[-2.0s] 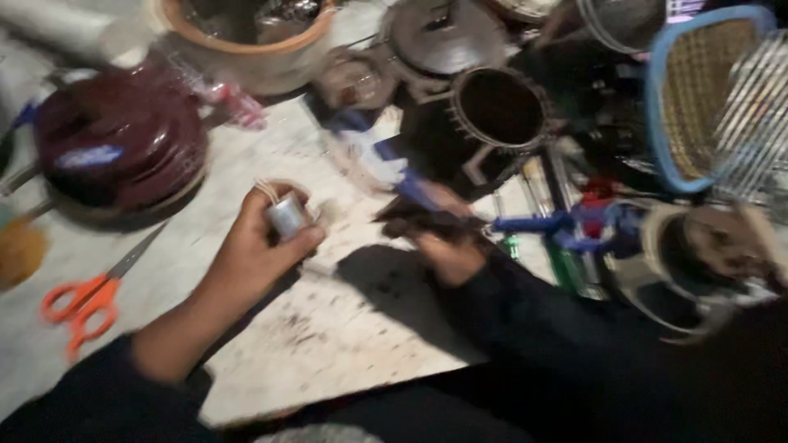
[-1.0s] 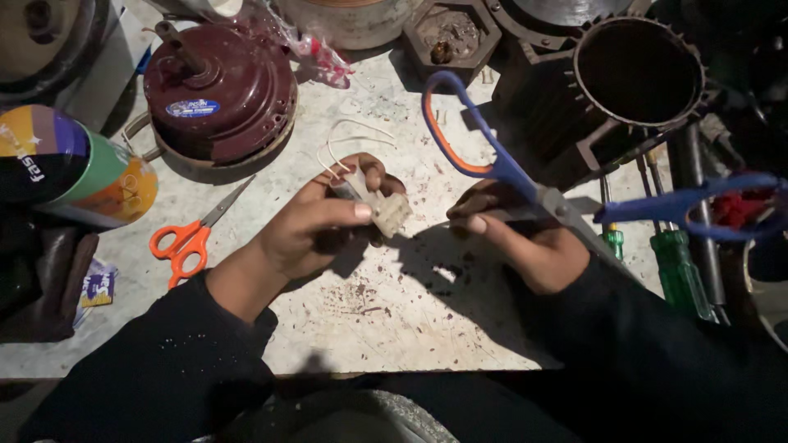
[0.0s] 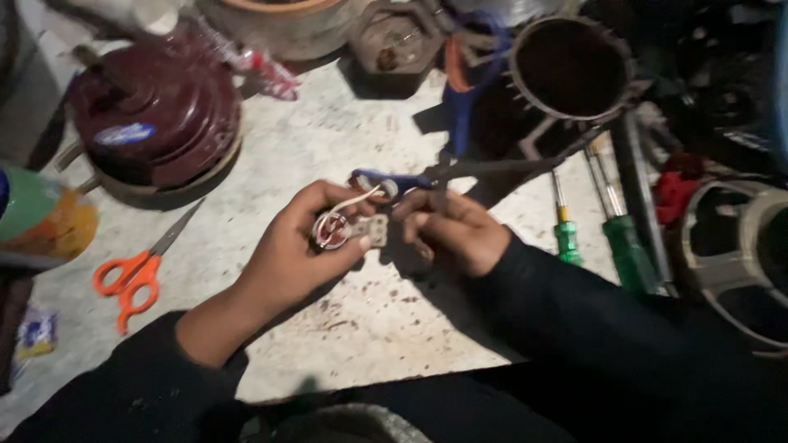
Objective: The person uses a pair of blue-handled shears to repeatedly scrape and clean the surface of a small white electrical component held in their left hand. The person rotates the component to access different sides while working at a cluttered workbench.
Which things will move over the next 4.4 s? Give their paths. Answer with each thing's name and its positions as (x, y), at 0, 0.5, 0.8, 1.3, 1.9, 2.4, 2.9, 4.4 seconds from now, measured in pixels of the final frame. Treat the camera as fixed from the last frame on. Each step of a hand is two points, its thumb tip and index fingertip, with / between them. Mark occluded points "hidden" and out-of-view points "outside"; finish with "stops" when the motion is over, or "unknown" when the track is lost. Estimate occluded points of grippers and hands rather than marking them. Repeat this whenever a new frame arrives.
blue-handled shears: (443, 171) (425, 189) (421, 190) (443, 177) (413, 265) (351, 320) (329, 350) (489, 95)
small white capacitor with wires and connector: (347, 230) (365, 266) (353, 251) (353, 232) (222, 144) (229, 126) (203, 118) (286, 197)
left hand: (362, 246)/(361, 211) (370, 282)/(377, 240) (366, 276)/(372, 240) (363, 256)/(363, 219) (251, 154)/(242, 128) (255, 135)/(249, 114) (226, 124)/(212, 96) (311, 207)/(300, 185)
right hand: (420, 220)/(401, 218) (400, 238)/(387, 238) (395, 240)/(383, 244) (411, 218)/(396, 216) (409, 262)/(397, 252) (348, 305)/(329, 286) (347, 322)/(314, 306) (453, 103)/(441, 130)

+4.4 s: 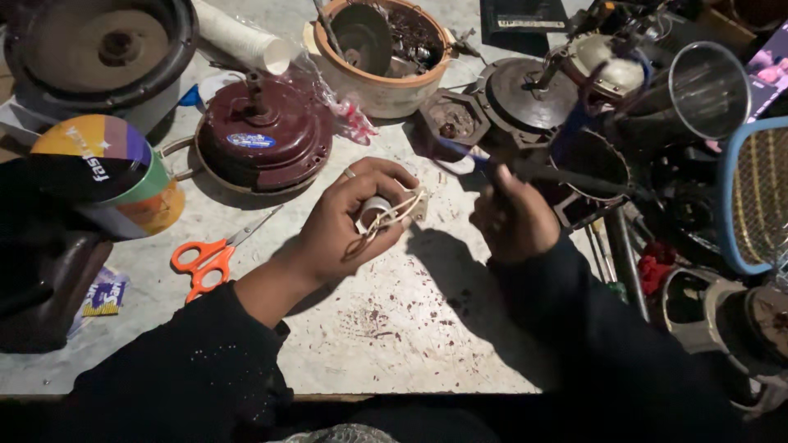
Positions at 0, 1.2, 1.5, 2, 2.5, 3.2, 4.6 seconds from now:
blue-handled shears: (536, 169) (523, 222) (512, 235) (517, 250) (526, 255) (508, 269) (437, 306)
small white capacitor with wires and connector: (385, 214) (374, 244) (388, 242) (387, 245) (400, 241) (392, 260) (371, 216)
left hand: (401, 226)/(401, 207) (388, 210)/(369, 247) (394, 203)/(415, 240) (387, 212)/(409, 227) (413, 257)/(421, 223) (405, 269)/(402, 255) (377, 204)/(383, 195)
right hand: (507, 169)/(493, 187) (491, 215)/(456, 223) (466, 241)/(447, 235) (462, 262)/(449, 254) (470, 253)/(452, 244) (448, 275)/(448, 254) (441, 294)/(435, 252)

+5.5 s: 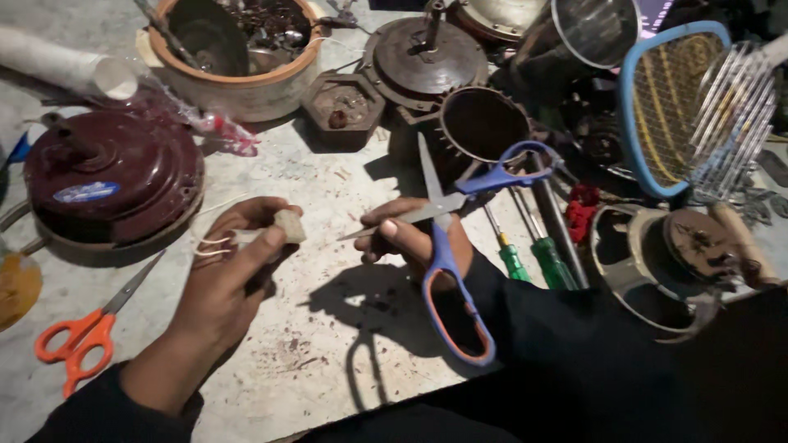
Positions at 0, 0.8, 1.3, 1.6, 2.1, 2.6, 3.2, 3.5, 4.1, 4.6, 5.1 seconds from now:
blue-handled shears: (440, 207) (455, 277) (445, 285) (439, 278) (430, 263) (411, 292) (413, 303) (437, 238) (416, 270) (419, 269) (426, 229)
small white capacitor with wires and connector: (261, 236) (279, 280) (280, 284) (276, 278) (281, 276) (281, 280) (308, 296) (300, 256) (327, 266) (324, 282) (306, 276)
left hand: (273, 233)/(281, 211) (289, 305)/(312, 275) (293, 309)/(313, 280) (294, 301)/(313, 274) (291, 285)/(317, 269) (299, 271)/(314, 276) (315, 260)/(335, 266) (291, 273)/(306, 222) (320, 253)/(337, 264) (320, 255)/(335, 295) (300, 257)/(317, 259)
right hand: (391, 225)/(373, 222) (384, 286)/(373, 273) (376, 298)/(362, 285) (370, 294)/(358, 283) (371, 289)/(349, 279) (360, 314)/(340, 298) (378, 328)/(351, 307) (383, 275)/(369, 269) (362, 286)/(358, 275) (363, 286)/(364, 272) (385, 250)/(373, 249)

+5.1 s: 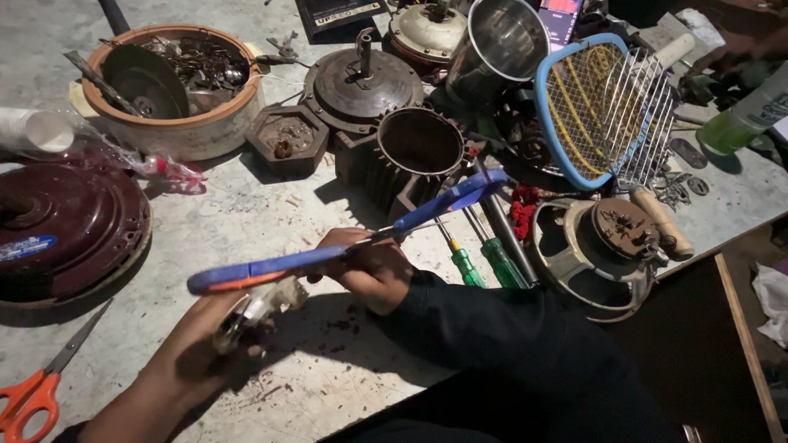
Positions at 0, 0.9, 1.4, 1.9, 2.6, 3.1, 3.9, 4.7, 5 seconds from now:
blue-handled shears: (367, 245) (377, 229) (366, 307) (362, 250) (367, 244) (355, 261) (362, 215) (372, 288) (393, 246)
small white capacitor with wires and connector: (259, 308) (262, 286) (267, 302) (262, 281) (267, 295) (269, 295) (251, 276) (275, 286) (256, 285)
left hand: (249, 289)/(270, 289) (227, 278)/(272, 288) (247, 274)/(279, 311) (248, 305)/(253, 252) (267, 299)/(271, 313) (267, 290)/(268, 297) (260, 287)/(268, 265) (252, 273)/(281, 299) (244, 273)/(271, 287)
right hand: (329, 270)/(317, 271) (341, 259)/(321, 251) (312, 328)/(300, 313) (321, 283)/(310, 275) (323, 277)/(304, 272) (312, 289)/(299, 284) (326, 248)/(313, 254) (315, 304)/(296, 284) (330, 274)/(316, 272)

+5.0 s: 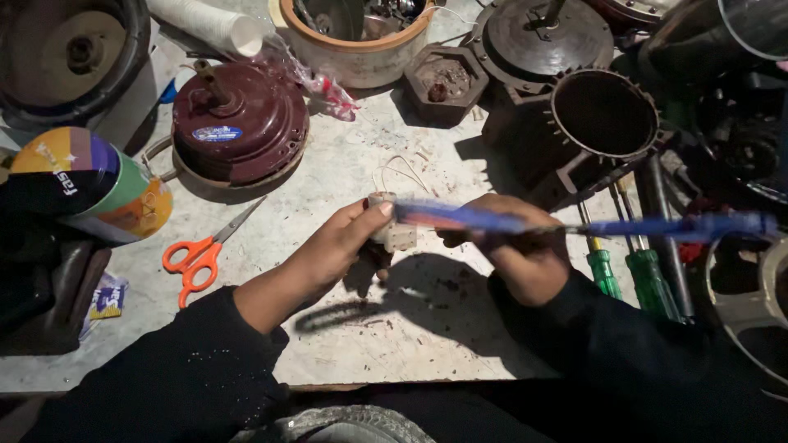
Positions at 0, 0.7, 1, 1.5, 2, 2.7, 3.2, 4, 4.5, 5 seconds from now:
blue-handled shears: (554, 228) (532, 238) (547, 219) (525, 221) (490, 350) (513, 223) (493, 345) (536, 291) (536, 217) (534, 197)
small white capacitor with wires and connector: (389, 221) (385, 216) (387, 221) (371, 230) (373, 235) (370, 229) (368, 231) (368, 222) (378, 223) (372, 213)
left hand: (384, 206)/(401, 227) (382, 207)/(399, 220) (396, 228)/(395, 211) (395, 241)/(398, 226) (376, 226)/(382, 244) (394, 240)/(396, 222) (375, 218)/(390, 234) (378, 217)/(387, 235) (382, 239)/(382, 218) (393, 228)/(400, 208)
right hand: (473, 235)/(456, 229) (464, 240)/(441, 235) (479, 219)/(460, 216) (466, 230)/(443, 225) (448, 315)/(435, 288) (462, 229)/(438, 223) (446, 286)/(431, 270) (599, 362)/(617, 365) (462, 208)/(442, 195) (477, 204)/(455, 203)

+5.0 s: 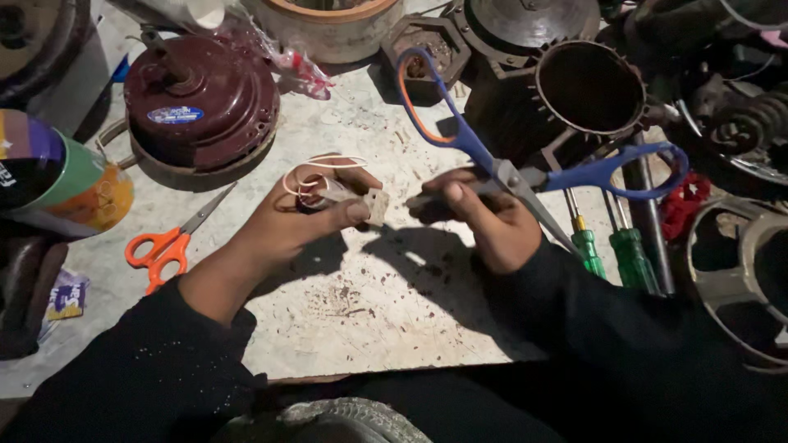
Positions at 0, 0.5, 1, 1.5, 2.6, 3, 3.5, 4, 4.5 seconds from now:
blue-handled shears: (512, 180) (498, 194) (502, 188) (487, 222) (495, 187) (492, 211) (483, 199) (504, 178) (501, 180)
small white capacitor with wires and connector: (345, 199) (346, 213) (348, 214) (339, 210) (359, 189) (348, 211) (362, 209) (359, 224) (363, 199)
left hand: (366, 215)/(374, 194) (366, 231)/(374, 202) (368, 230)/(373, 200) (357, 215)/(361, 206) (341, 198)/(355, 145) (333, 183)/(361, 208) (343, 193)/(373, 228) (363, 201)/(358, 261) (344, 184)/(368, 172)
right hand: (454, 189)/(432, 187) (441, 200)/(421, 205) (449, 192)/(416, 192) (431, 222)/(412, 200) (438, 203)/(411, 190) (441, 227)/(418, 187) (427, 220)/(407, 202) (447, 188)/(419, 182) (442, 183)/(413, 173)

